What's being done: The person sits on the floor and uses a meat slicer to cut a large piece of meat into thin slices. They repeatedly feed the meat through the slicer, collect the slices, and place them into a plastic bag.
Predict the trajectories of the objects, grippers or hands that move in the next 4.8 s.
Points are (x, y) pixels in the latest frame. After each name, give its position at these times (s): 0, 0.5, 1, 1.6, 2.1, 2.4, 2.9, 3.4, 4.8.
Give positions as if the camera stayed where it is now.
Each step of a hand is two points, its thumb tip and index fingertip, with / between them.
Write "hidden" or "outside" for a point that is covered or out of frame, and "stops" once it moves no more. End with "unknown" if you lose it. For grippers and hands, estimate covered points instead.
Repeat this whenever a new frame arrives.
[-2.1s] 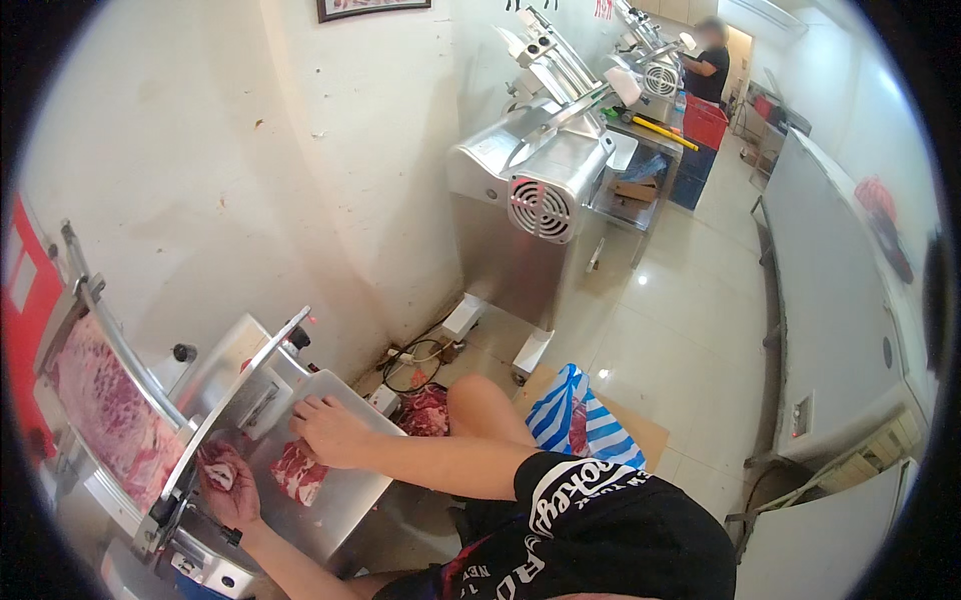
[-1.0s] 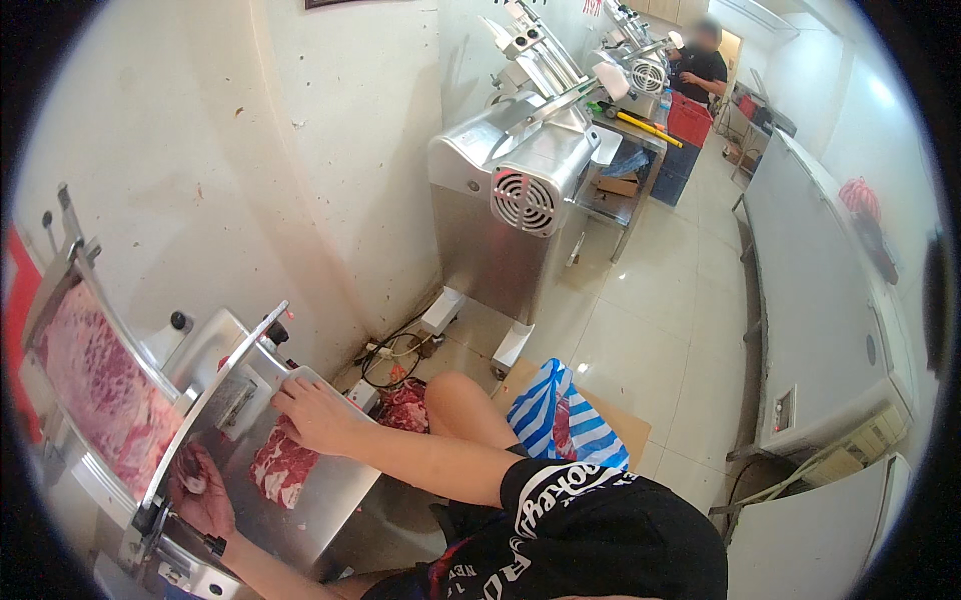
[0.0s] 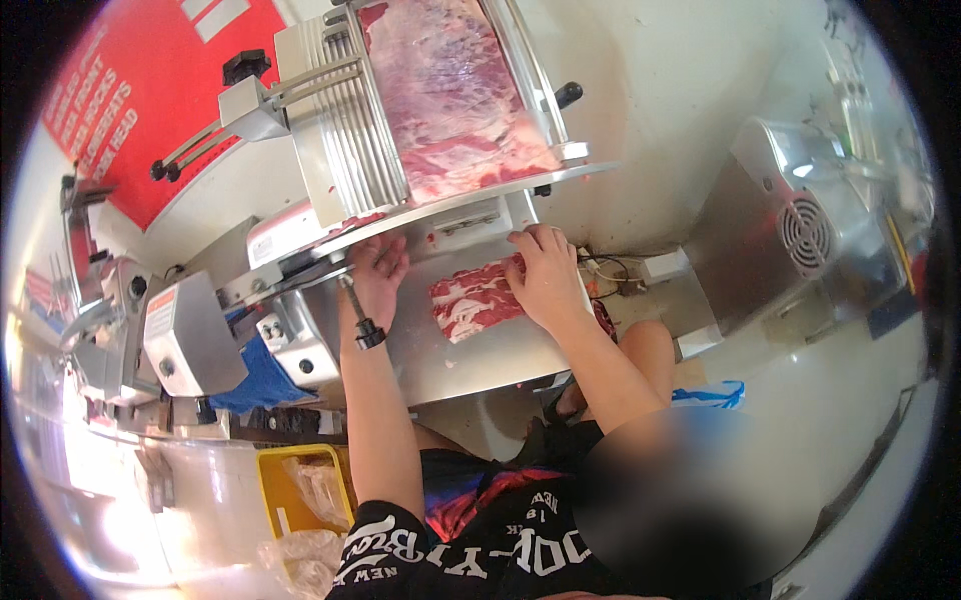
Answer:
left hand: (371, 243)/(379, 228) (365, 210)/(375, 196) (441, 234)/(433, 209) (353, 181)/(368, 173) (458, 217)/(455, 191) (421, 225)/(409, 205) (355, 181)/(369, 175) (453, 208)/(449, 185) (452, 227)/(437, 200)
right hand: (512, 265)/(514, 240) (505, 219)/(508, 194) (509, 210)/(511, 191) (506, 216)/(507, 190) (462, 209)/(466, 179) (502, 204)/(500, 177) (470, 246)/(464, 213) (466, 211)/(468, 185) (494, 206)/(498, 183)

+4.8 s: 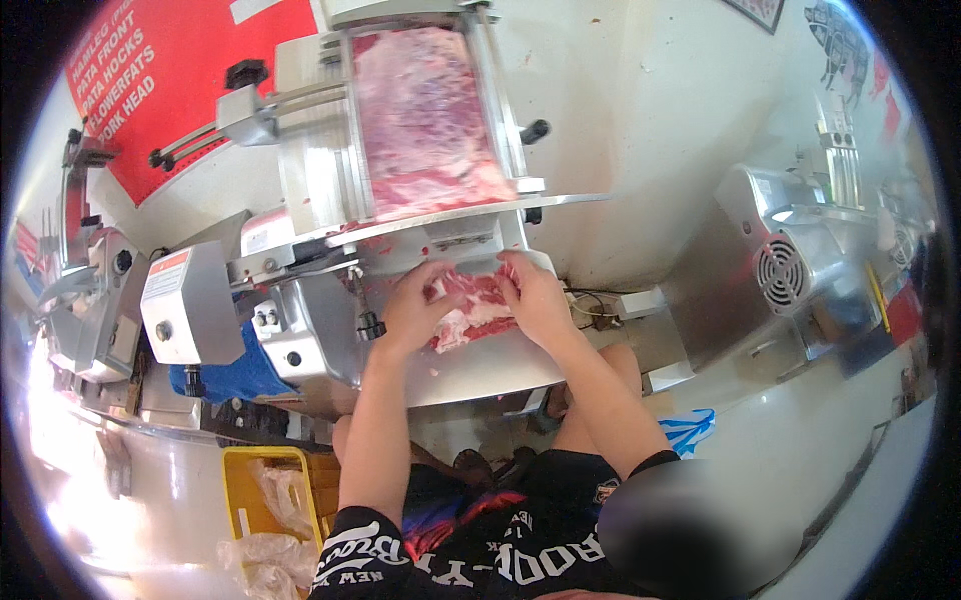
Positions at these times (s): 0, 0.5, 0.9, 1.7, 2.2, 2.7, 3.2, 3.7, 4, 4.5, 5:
stack of thin meat slices: (471, 315) (471, 315) (471, 315) (471, 315) (471, 315) (471, 315) (471, 315) (471, 315) (494, 303) (557, 315) (763, 380)
left hand: (460, 297)/(447, 270) (371, 233)/(383, 230) (379, 250)/(390, 241) (365, 235)/(379, 226) (383, 260)/(391, 246) (429, 296)/(417, 274) (369, 241)/(385, 234) (487, 286)/(462, 262) (467, 290)/(438, 260) (533, 322)/(516, 291) (681, 428)/(685, 373)
right hand: (499, 281)/(504, 260) (506, 289)/(505, 264) (501, 288)/(505, 261) (494, 302)/(493, 280) (493, 294)/(496, 271) (524, 279)/(532, 248) (551, 309)/(545, 300) (540, 312)/(539, 304) (536, 327)/(537, 317) (566, 290)/(550, 294) (763, 390)/(773, 357)

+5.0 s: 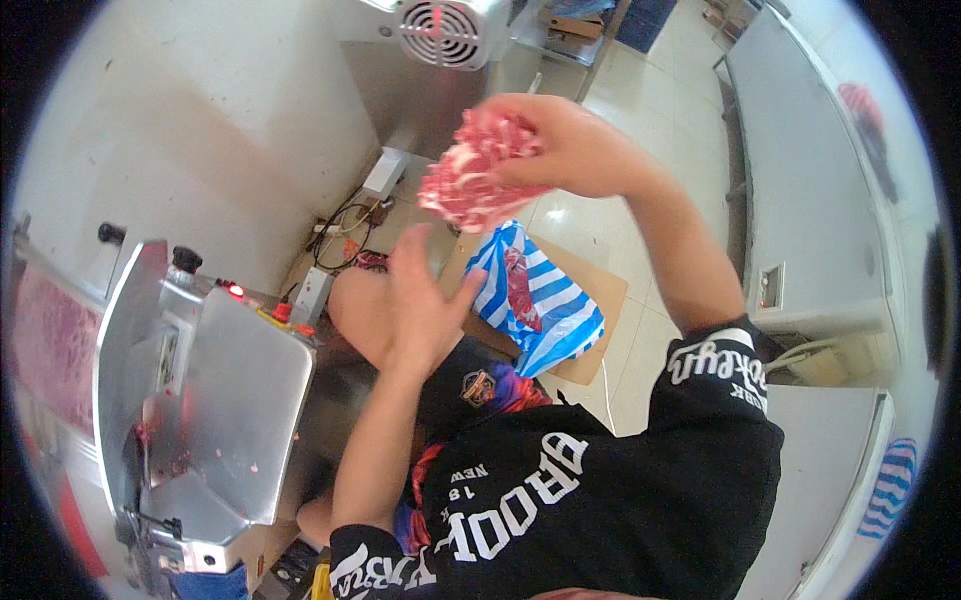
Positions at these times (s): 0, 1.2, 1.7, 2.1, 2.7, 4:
blue and white striped plastic bag: (533, 300) (537, 292) (528, 284) (539, 302) (541, 304) (454, 300)
left hand: (476, 274)/(423, 227) (482, 260)/(485, 252) (500, 261)/(499, 251) (485, 254)/(483, 243) (487, 245)/(479, 231) (137, 449)/(138, 429)
right hand: (501, 174)/(481, 128) (469, 278)/(477, 273) (487, 303)/(484, 290) (502, 304)/(491, 269) (601, 351)/(605, 351) (281, 309)/(301, 313)

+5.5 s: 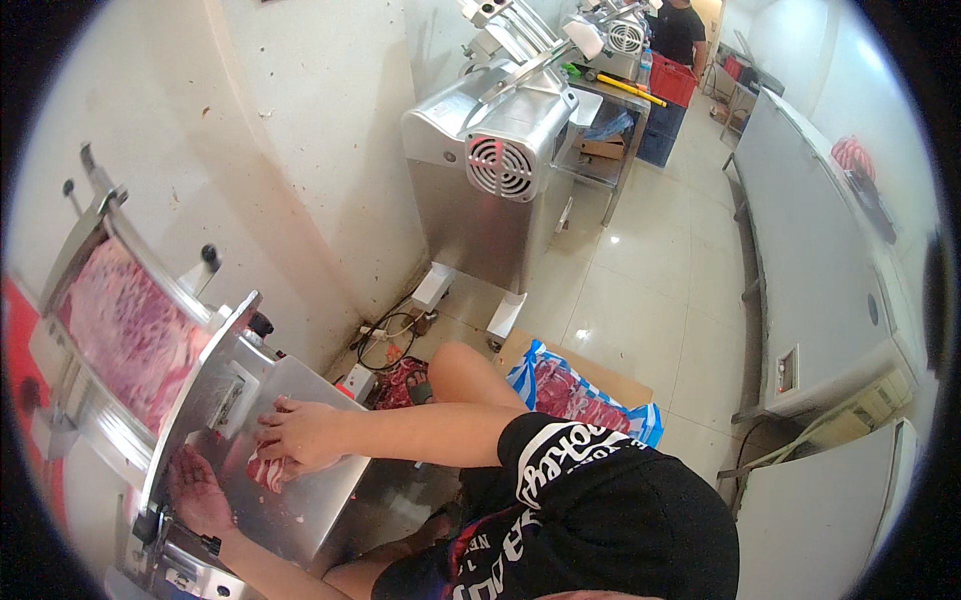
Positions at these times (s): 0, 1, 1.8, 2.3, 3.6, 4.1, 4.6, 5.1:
stack of thin meat slices: (270, 465) (271, 447) (262, 461) (267, 443) (270, 443) (266, 456) stops
left hand: (172, 466)/(178, 448) (265, 453)/(248, 435) (196, 455)/(200, 447) (270, 448)/(246, 429) (260, 451)/(240, 439) (180, 456)/(182, 441) (248, 455)/(232, 434) (190, 449)/(189, 434)
right hand: (293, 477)/(267, 456) (290, 395)/(276, 378) (286, 424)/(270, 409) (281, 395)/(269, 377) (292, 395)/(274, 374) (295, 458)/(265, 433) (247, 443)/(237, 414) (294, 438)/(278, 426)

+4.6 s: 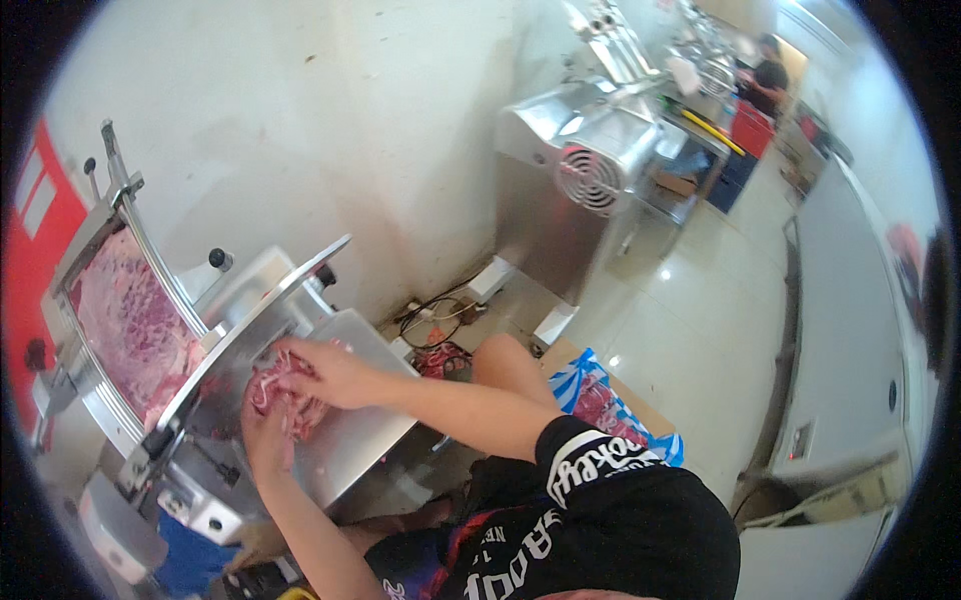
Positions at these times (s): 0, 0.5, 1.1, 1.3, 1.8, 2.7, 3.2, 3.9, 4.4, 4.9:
left hand: (282, 395)/(271, 371) (222, 376)/(223, 361) (254, 354)/(255, 344) (325, 343)/(312, 329) (220, 356)/(229, 347) (323, 367)/(310, 349) (196, 381)/(205, 362) (295, 378)/(276, 349) (199, 374)/(209, 362) (218, 381)/(222, 364)
right hand: (288, 382)/(284, 352) (334, 390)/(321, 375) (330, 351)/(318, 328) (321, 321)/(312, 307) (338, 362)/(325, 347) (326, 352)/(319, 331) (332, 381)/(322, 363) (296, 366)/(291, 344) (321, 386)/(313, 364) (312, 379)/(302, 349)

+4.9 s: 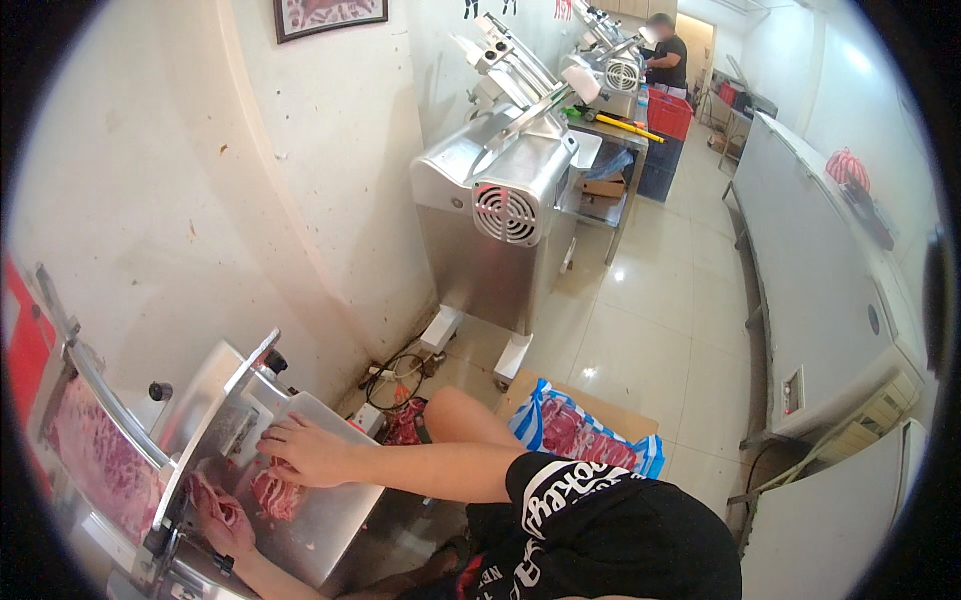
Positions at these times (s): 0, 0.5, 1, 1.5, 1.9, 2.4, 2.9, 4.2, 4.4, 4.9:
left hand: (198, 491)/(197, 473) (253, 487)/(235, 472) (183, 490)/(186, 471) (246, 479)/(233, 456) (236, 500)/(222, 488) (216, 453)/(218, 438) (318, 417)/(300, 404) (295, 426)/(275, 408) (255, 454)/(240, 442) (204, 445)/(206, 424)
right hand: (278, 475)/(262, 448) (287, 441)/(276, 423) (288, 468)/(277, 455) (266, 467)/(254, 444) (287, 445)/(272, 425) (335, 407)/(319, 385) (325, 390)/(315, 370) (312, 394)/(307, 375) (318, 395)/(311, 380) (321, 401)/(315, 381)

